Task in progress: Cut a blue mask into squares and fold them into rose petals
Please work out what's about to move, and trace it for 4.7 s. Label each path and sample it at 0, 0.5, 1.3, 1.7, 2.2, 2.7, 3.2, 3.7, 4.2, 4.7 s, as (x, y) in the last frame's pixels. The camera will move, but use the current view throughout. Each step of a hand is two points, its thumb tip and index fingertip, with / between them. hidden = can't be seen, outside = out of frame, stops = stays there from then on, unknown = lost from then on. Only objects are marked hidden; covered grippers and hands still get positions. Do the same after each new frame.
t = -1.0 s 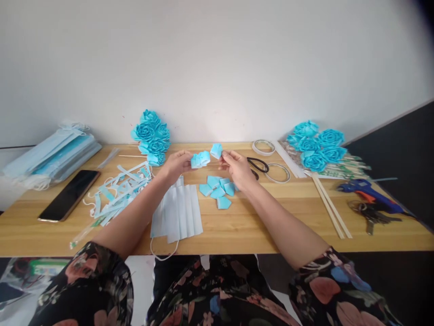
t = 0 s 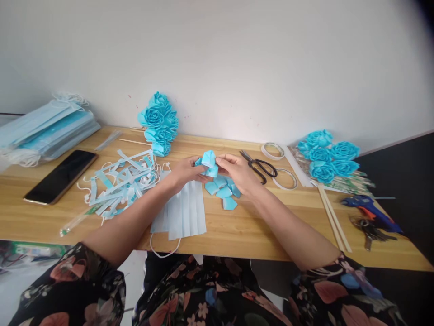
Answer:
folded blue petal: (209, 159) (218, 168) (216, 168) (216, 170) (218, 173) (220, 175) hidden hidden hidden hidden
strip of joined blue petals: (205, 168) (204, 165) (204, 165) (205, 165) (209, 171) (212, 173) (204, 158) (195, 159) (197, 158) (199, 159)
left hand: (213, 167)/(211, 165) (209, 166)/(206, 165) (215, 165)/(210, 163) (213, 172)/(211, 159) (208, 175)/(215, 159) (212, 179)/(220, 159) (191, 146)/(186, 135) (186, 149)/(185, 138) (190, 154)/(197, 151) (191, 155)/(194, 152)
right hand: (215, 158)/(215, 163) (223, 168)/(223, 174) (223, 169)/(222, 174) (222, 170)/(221, 177) (218, 173)/(214, 161) (218, 176)/(213, 166) (210, 159)/(206, 152) (201, 153)/(198, 148) (218, 169)/(213, 166) (217, 180)/(211, 174)

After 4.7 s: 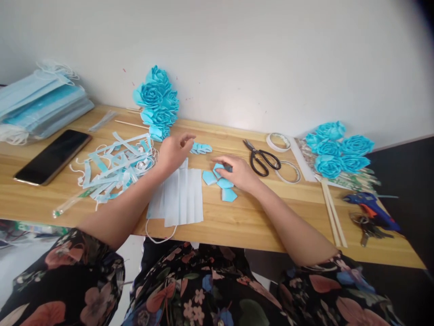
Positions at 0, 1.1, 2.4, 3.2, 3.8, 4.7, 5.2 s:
folded blue petal: (218, 169) (214, 164) (218, 158) (215, 160) (218, 158) (222, 152) (218, 155)
left hand: (191, 141)/(195, 138) (213, 163)/(220, 146) (215, 163)/(208, 169) (215, 166)/(210, 172) (217, 163)/(211, 170) (213, 153)/(210, 157) (213, 163)/(215, 164)
right hand: (218, 170)/(211, 162) (223, 162)/(217, 152) (230, 157)/(227, 156) (221, 164)/(219, 168) (228, 158)/(222, 160) (226, 160)/(227, 166) (223, 163)/(223, 168)

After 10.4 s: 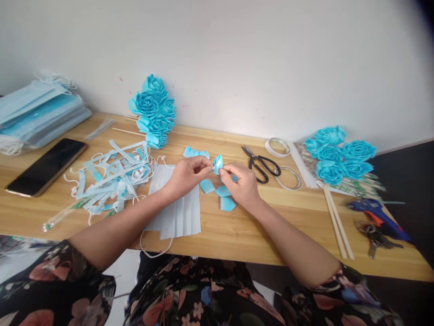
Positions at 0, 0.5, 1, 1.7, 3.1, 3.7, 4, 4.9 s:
small white tape backing scrap: hidden hidden hidden (187, 142) (210, 143) stops
left hand: (211, 168)/(210, 172) (199, 154)/(197, 159) (193, 152)/(193, 158) (181, 142)/(181, 147) (214, 159)/(209, 166) (216, 165)/(217, 167) (217, 166)/(216, 169) (216, 165)/(215, 171)

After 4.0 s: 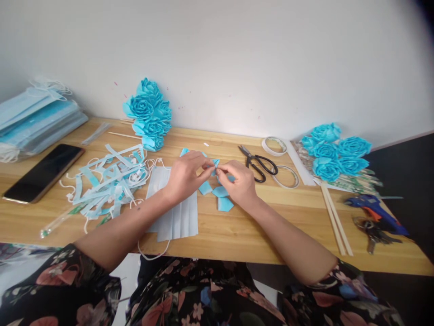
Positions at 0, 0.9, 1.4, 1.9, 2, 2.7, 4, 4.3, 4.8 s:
right hand: (219, 169)/(215, 173) (220, 170)/(216, 175) (220, 170)/(216, 175) (218, 172)/(215, 177) (218, 172)/(214, 177) (220, 168)/(218, 169) (219, 171)/(221, 178) stops

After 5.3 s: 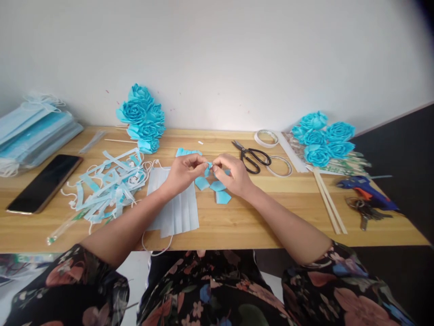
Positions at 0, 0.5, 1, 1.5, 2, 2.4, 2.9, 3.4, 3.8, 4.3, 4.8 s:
folded blue petal: (209, 168) (208, 165) (212, 165) (210, 164) (212, 163) (211, 164) (212, 165) (210, 165) (212, 165) (218, 151) (221, 150)
left hand: (211, 165)/(207, 169) (207, 159)/(203, 164) (208, 160)/(204, 164) (205, 159)/(204, 160) (209, 163)/(208, 167) (207, 161)/(206, 161) (209, 163)/(208, 169) (207, 161)/(204, 161) (208, 163)/(206, 168) (167, 139)/(164, 142) (128, 156)/(121, 165)
right hand: (214, 168)/(216, 173) (218, 163)/(215, 168) (222, 154)/(219, 157) (216, 162)/(214, 165) (218, 160)/(216, 165) (216, 163)/(213, 166) (216, 162)/(215, 165) (216, 163)/(213, 166) (216, 163)/(213, 166) (225, 151)/(223, 155) (227, 150)/(225, 153)

